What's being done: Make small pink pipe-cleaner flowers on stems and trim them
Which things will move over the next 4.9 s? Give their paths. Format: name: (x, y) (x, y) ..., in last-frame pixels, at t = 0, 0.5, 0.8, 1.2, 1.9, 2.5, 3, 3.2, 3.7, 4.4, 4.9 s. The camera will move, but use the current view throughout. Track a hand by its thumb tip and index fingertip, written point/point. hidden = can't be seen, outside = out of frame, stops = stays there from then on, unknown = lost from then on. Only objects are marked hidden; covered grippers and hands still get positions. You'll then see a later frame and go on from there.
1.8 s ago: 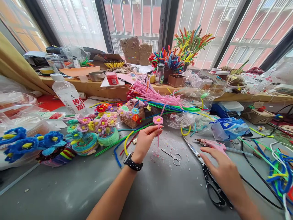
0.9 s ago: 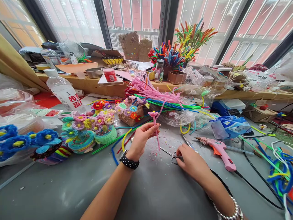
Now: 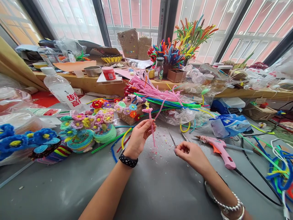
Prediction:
pink pipe-cleaner flower on stem: (152, 124) (158, 129) (162, 131) (162, 132) (162, 133) (159, 130) (161, 130) (160, 130) (161, 131) (161, 132) (158, 131)
small silver scissors: (175, 145) (170, 150) (167, 159) (166, 157) (166, 158) (165, 155) (166, 154) (166, 154) (168, 152) (167, 155) (168, 150)
left hand: (152, 121)/(154, 121) (157, 126)/(158, 126) (162, 129)/(162, 129) (163, 129)/(162, 130) (162, 129)/(162, 130) (158, 126)/(158, 127) (159, 127)/(159, 127) (158, 125)/(158, 126) (160, 126)/(160, 127) (161, 127)/(161, 129) (157, 126)/(158, 126)
right hand: (176, 150)/(178, 155) (165, 157)/(172, 160) (159, 168)/(167, 165) (158, 162)/(167, 163) (161, 168)/(167, 166) (159, 157)/(171, 163) (161, 157)/(170, 164) (160, 156)/(169, 164) (168, 159)/(167, 165) (160, 155)/(171, 163) (166, 158)/(169, 164)

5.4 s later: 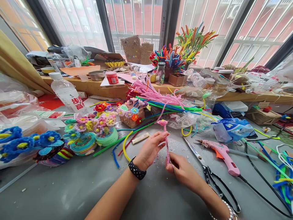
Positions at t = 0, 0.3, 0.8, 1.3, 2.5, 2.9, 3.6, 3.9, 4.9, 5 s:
pink pipe-cleaner flower on stem: (166, 137) (166, 137) (163, 135) (166, 138) (173, 145) (164, 137) (162, 135) (164, 135) (159, 129) (159, 129)
small silver scissors: (169, 156) (169, 156) (170, 154) (170, 159) (184, 141) (184, 142) (184, 142) (183, 141) (168, 161) (168, 161)
left hand: (166, 135)/(166, 137) (166, 135)/(166, 136) (162, 132)/(162, 133) (167, 135)/(165, 138) (175, 142)/(175, 145) (166, 134)/(167, 135) (164, 132)/(166, 132) (165, 131)/(164, 136) (161, 130)/(162, 129) (162, 130)/(163, 130)
right hand: (166, 165)/(171, 169) (166, 162)/(173, 168) (166, 160)/(174, 167) (163, 162)/(175, 168) (177, 146)/(179, 154) (175, 147)/(174, 148) (176, 146)/(182, 155) (174, 149)/(174, 154) (170, 175)/(165, 178) (169, 178)/(165, 179)

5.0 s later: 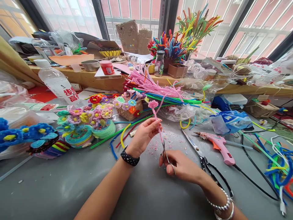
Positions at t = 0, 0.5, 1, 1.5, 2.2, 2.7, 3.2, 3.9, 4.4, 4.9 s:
left hand: (160, 122)/(161, 122) (162, 123)/(163, 124) (162, 123)/(163, 123) (158, 120)/(157, 120) (156, 120)/(155, 119) (158, 121)/(157, 120) (159, 122)/(157, 120) (159, 121)/(158, 121) (160, 122)/(159, 122) (157, 121)/(157, 120)
right hand: (165, 168)/(162, 170) (166, 167)/(163, 170) (165, 168)/(163, 171) (161, 161)/(173, 166) (164, 157)/(170, 167) (165, 159)/(165, 168) (167, 157)/(164, 168) (164, 155)/(165, 167) (163, 155)/(165, 167) (159, 153)/(169, 163)

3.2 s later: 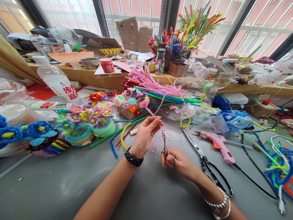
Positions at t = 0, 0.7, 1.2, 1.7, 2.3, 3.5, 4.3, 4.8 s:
pink pipe-cleaner flower on stem: (155, 118) (156, 118) (156, 118) (155, 119) (158, 120) (159, 121) (154, 118) (161, 122)
left hand: (159, 120)/(158, 119) (160, 120)/(159, 119) (161, 121)/(160, 120) (158, 120)/(158, 119) (161, 121)/(161, 121) (163, 122)/(163, 124) (157, 119)/(158, 119) (164, 124)/(164, 125)
right hand: (168, 155)/(165, 167) (165, 154)/(165, 166) (164, 154)/(165, 166) (160, 152)/(169, 162) (167, 154)/(162, 165) (167, 156)/(166, 165) (167, 152)/(166, 165) (165, 153)/(167, 164)

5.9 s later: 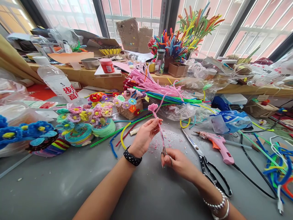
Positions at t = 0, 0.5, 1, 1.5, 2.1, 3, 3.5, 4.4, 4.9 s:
pink pipe-cleaner flower on stem: (158, 122) (158, 122) (160, 122) (158, 122) (162, 124) (160, 122) (163, 122) (171, 123) (170, 122)
small silver scissors: (164, 150) (164, 150) (166, 149) (166, 149) (166, 148) (168, 143) (168, 146) (172, 141) (171, 140)
left hand: (159, 120)/(161, 121) (158, 120)/(161, 120) (161, 122)/(163, 123) (157, 120)/(160, 120) (163, 123)/(166, 125) (161, 122)/(163, 124) (164, 124)/(166, 126) (175, 137)/(170, 145) (174, 143)/(167, 147)
right hand: (165, 156)/(164, 167) (165, 155)/(164, 167) (167, 155)/(164, 166) (162, 151)/(168, 163) (169, 154)/(165, 167) (171, 151)/(165, 163) (166, 152)/(169, 164) (172, 147)/(171, 158) (174, 149)/(170, 158)

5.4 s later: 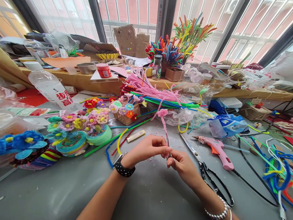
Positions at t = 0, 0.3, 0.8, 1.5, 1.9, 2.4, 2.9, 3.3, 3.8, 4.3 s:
pink pipe-cleaner flower on stem: (165, 128) (166, 129) (168, 129) (168, 130) (166, 129) (169, 132) (166, 131) (164, 133) stops
left hand: (173, 149)/(166, 155) (173, 148)/(166, 155) (173, 149)/(165, 157) (172, 152)/(165, 157) (171, 152)/(165, 157) (172, 156)/(163, 161) (171, 156)/(164, 160) (171, 161)/(165, 165) (172, 162)/(166, 167) (173, 163)/(166, 168)
right hand: (167, 160)/(170, 168) (167, 157)/(170, 167) (172, 159)/(168, 171) (171, 158)/(164, 168) (167, 156)/(162, 164) (174, 159)/(168, 172) (170, 159)/(166, 170) (169, 160)/(164, 172) (169, 160)/(166, 171) (171, 159)/(175, 171)

